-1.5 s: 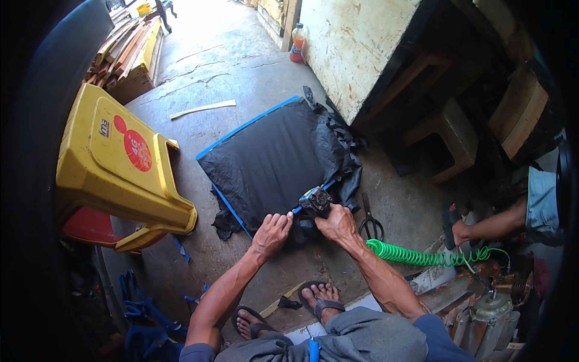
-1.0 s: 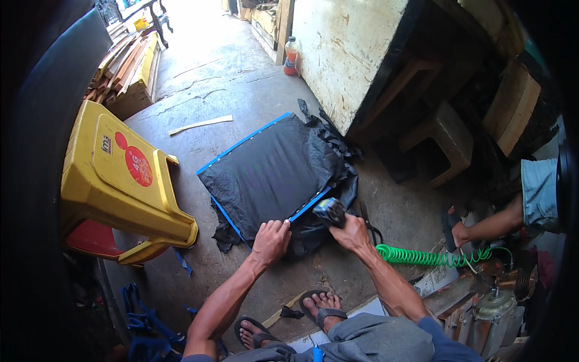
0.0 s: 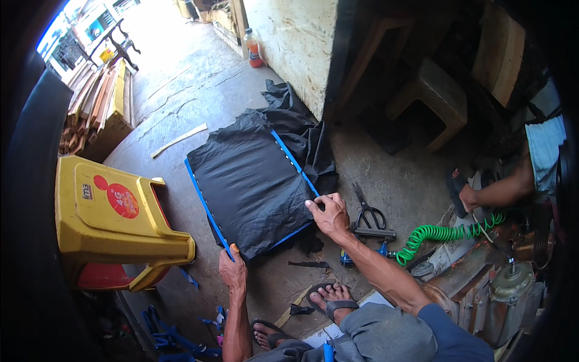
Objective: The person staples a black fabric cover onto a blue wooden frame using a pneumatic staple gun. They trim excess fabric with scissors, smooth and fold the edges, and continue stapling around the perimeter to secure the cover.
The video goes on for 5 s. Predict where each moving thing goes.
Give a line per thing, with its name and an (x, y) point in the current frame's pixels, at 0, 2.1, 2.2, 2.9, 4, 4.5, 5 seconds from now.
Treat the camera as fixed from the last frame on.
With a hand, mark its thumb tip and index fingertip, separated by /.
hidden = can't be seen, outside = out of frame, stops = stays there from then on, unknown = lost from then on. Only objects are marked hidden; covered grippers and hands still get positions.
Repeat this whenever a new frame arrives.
blue wooden frame with black fabric cover: (252, 190) (252, 178) (251, 178) (249, 177) (251, 180) (255, 182) (257, 181)
blue pneumatic staple gun: (366, 252) (326, 219) (325, 220) (314, 208) (371, 238) (371, 244) (371, 244)
left hand: (232, 246)/(228, 250) (279, 239)/(302, 230) (279, 238)/(303, 230) (278, 236)/(300, 227) (212, 210)/(207, 197) (246, 246)/(242, 230) (238, 241)/(240, 232)
right hand: (307, 203)/(318, 198) (330, 229)/(329, 221) (329, 229)/(328, 221) (322, 215)/(326, 209) (376, 240)/(373, 228) (324, 214)/(312, 205) (326, 207)/(320, 203)

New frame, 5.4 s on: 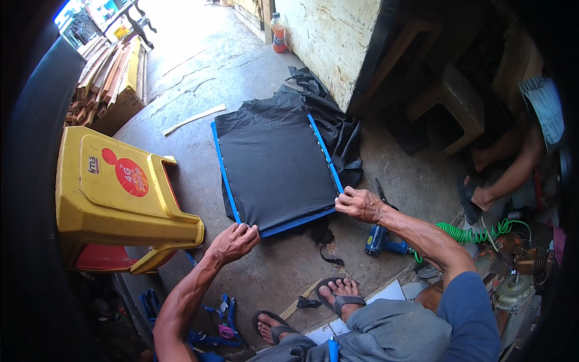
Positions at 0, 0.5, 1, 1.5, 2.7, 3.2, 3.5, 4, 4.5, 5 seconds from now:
blue wooden frame with black fabric cover: (275, 168) (270, 168) (263, 164) stops
blue pneumatic staple gun: (385, 243) (385, 243) (385, 243) (382, 239) (352, 177) (342, 180) (341, 183) (331, 187) (335, 230) (332, 256)
left hand: (250, 238)/(256, 229) (315, 209)/(320, 181) (310, 200)/(319, 183) (314, 199)/(323, 181) (313, 199)/(326, 182) (312, 199)/(322, 186) (310, 199)/(317, 184) (305, 202)/(310, 191) (308, 200)/(307, 192) (331, 191)/(337, 173)
right hand: (345, 207)/(340, 203) (338, 199)/(331, 191) (348, 203)/(345, 194) (382, 248)/(386, 221) (350, 186)/(357, 183) (341, 190)/(349, 194) (337, 192)/(346, 192) (327, 195)/(336, 195) (335, 239)/(340, 228) (384, 217)/(393, 205)

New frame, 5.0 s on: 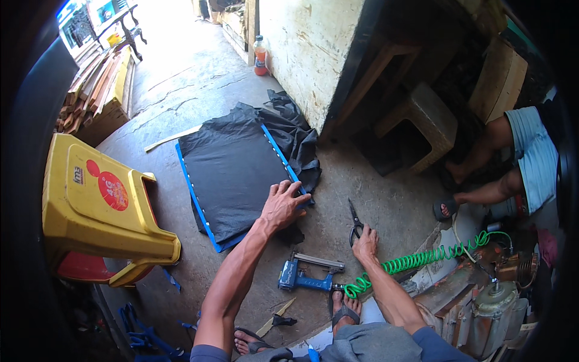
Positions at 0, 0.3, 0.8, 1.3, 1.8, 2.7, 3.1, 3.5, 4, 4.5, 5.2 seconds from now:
blue pneumatic staple gun: (305, 275) (305, 275) (305, 275) (305, 275) (303, 272) (308, 185) (311, 188) (305, 197) (298, 207) (293, 219) (284, 233)
black scissors: (356, 224) (335, 228) (313, 213) (359, 228) (357, 233) stops
left hand: (304, 213)/(310, 195) (301, 215)/(300, 194) (301, 214)/(292, 189) (255, 207)/(248, 194) (279, 235)/(262, 215) (283, 237)/(279, 226) (283, 237)/(279, 227) (282, 238)/(277, 228) (283, 236)/(279, 225) (283, 240)/(276, 229) (278, 249)/(273, 239)
right hand: (358, 237)/(367, 225) (332, 241)/(345, 226) (313, 230)/(332, 219) (352, 239)/(364, 233) (316, 291)/(306, 267) (317, 199)/(318, 194) (320, 203)/(325, 200) (316, 212)/(316, 206) (307, 221)/(306, 214) (301, 232)/(303, 225) (294, 248)/(298, 240)

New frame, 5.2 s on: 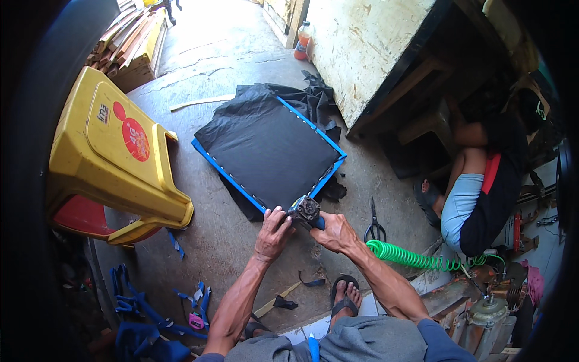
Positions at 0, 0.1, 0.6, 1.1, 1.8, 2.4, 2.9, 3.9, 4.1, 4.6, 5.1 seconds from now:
blue wooden frame with black fabric cover: (270, 152) (270, 152) (269, 155) (268, 154) (271, 160) (266, 161) (257, 159) (258, 161) (259, 157) (255, 159) (253, 153)
blue pneumatic staple gun: (308, 213) (309, 215) (312, 213) (302, 224) (336, 228) (363, 218) (348, 166) (346, 165) (344, 161) stops
left hand: (293, 230)/(290, 219) (294, 231)/(291, 221) (283, 227)/(282, 217) (285, 236)/(284, 228) (227, 152)/(217, 141) (226, 211)/(211, 218) (212, 211)/(203, 208) (213, 217)/(207, 215) (214, 214)/(208, 212) (210, 212)/(205, 209) (206, 206)/(199, 203)
right hand: (313, 230)/(317, 223) (313, 230)/(316, 224) (315, 229)/(319, 223) (307, 238)/(310, 228) (337, 244)/(341, 244) (360, 225)/(360, 228) (349, 177)/(350, 174) (351, 177)/(352, 174) (351, 173)/(352, 168) (348, 175)/(349, 172) (343, 177)/(343, 179)

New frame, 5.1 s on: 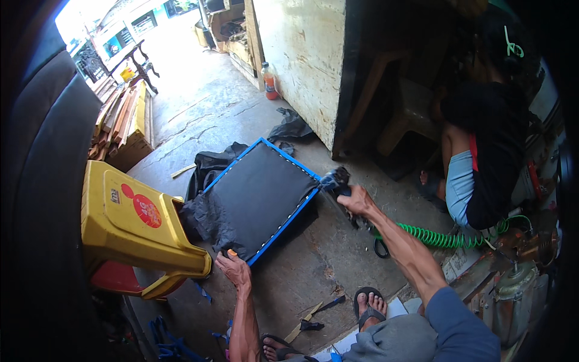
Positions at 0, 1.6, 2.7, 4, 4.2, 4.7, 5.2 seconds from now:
blue pneumatic staple gun: (338, 185) (357, 245) (343, 254) (342, 256) (342, 254) (348, 251) (339, 256)
strip of metal staples: hidden hidden hidden (337, 285) (334, 287) (321, 269) (306, 270)
left hand: (226, 252)/(220, 251) outside outside (341, 297)/(331, 280) (334, 295)/(329, 279) (328, 274)/(309, 258) (302, 273)/(305, 270)
right hand: (340, 198)/(342, 200) (361, 239)/(344, 229) (346, 255)/(348, 267) (348, 259)/(351, 271) (348, 257)/(351, 271) (354, 255)/(355, 269) (345, 262)/(346, 274)

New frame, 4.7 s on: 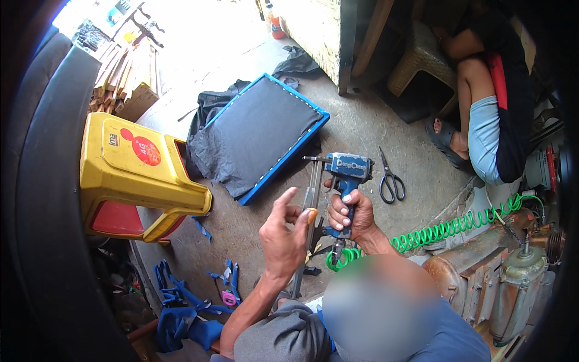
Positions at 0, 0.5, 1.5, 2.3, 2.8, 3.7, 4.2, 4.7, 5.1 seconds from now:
blue wooden frame with black fabric cover: (261, 136) (261, 136) (261, 136) (257, 136) (260, 135) (260, 132) (250, 138) (242, 164) (249, 159)
blue pneumatic staple gun: (342, 186) (332, 192) (340, 186) (340, 121) (338, 119) (363, 160) stops
strip of metal staples: (308, 201) (295, 204) hidden hidden hidden hidden hidden hidden hidden
claw hammer with wooden handle: hidden hidden hidden hidden hidden hidden hidden (386, 260) (315, 130)
left hand: (315, 208)/(294, 189) (289, 207)/(295, 205) (279, 215)/(285, 203) (262, 203)/(243, 176) (264, 202)/(247, 175) (234, 159)/(222, 150) (209, 157)/(199, 161) (221, 200)/(214, 208) (301, 214)/(291, 180)
right hand: (349, 192)/(348, 207) (338, 198)/(339, 213) (347, 195)/(348, 212) (336, 133)/(344, 134) (338, 129)/(341, 120) (380, 284)/(383, 278) (356, 242)/(365, 243) (364, 261)/(365, 256) (315, 137)/(321, 133)

